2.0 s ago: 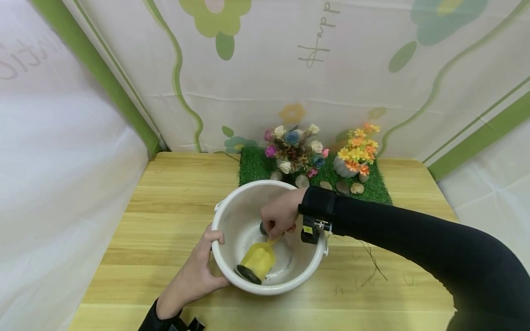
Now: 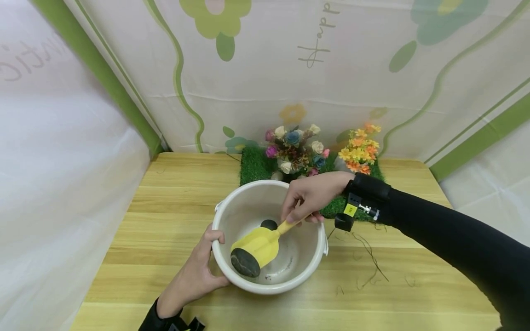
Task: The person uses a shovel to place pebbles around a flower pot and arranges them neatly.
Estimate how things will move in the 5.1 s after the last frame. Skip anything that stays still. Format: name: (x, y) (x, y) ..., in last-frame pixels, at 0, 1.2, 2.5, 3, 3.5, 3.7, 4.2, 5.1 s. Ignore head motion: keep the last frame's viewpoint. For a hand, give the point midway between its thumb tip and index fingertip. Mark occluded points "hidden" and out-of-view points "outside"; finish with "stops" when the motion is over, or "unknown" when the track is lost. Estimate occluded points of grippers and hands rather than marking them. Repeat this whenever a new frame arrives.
yellow plastic shovel: (268, 239) (288, 187) (278, 175) (276, 178) (279, 177) (281, 177) (282, 177) (293, 183)
large dark oval pebble: (245, 262) (267, 191) (260, 173) (260, 176) (265, 175) (266, 175) (265, 173) (262, 171)
right hand: (289, 225) (314, 180) (296, 180) (294, 190) (298, 190) (299, 188) (298, 187) (311, 193)

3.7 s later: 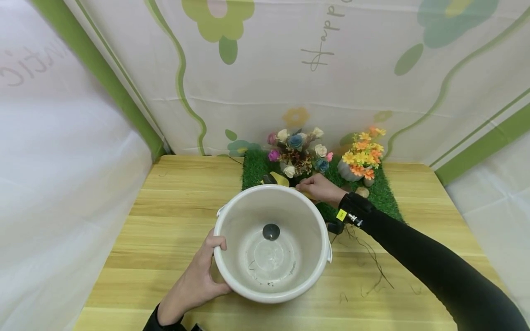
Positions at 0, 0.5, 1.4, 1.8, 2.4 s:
yellow plastic shovel: (283, 181) (285, 181) (296, 187) (324, 204) (347, 220)
right hand: (302, 192) (301, 191) (314, 197) (341, 216) (358, 235)

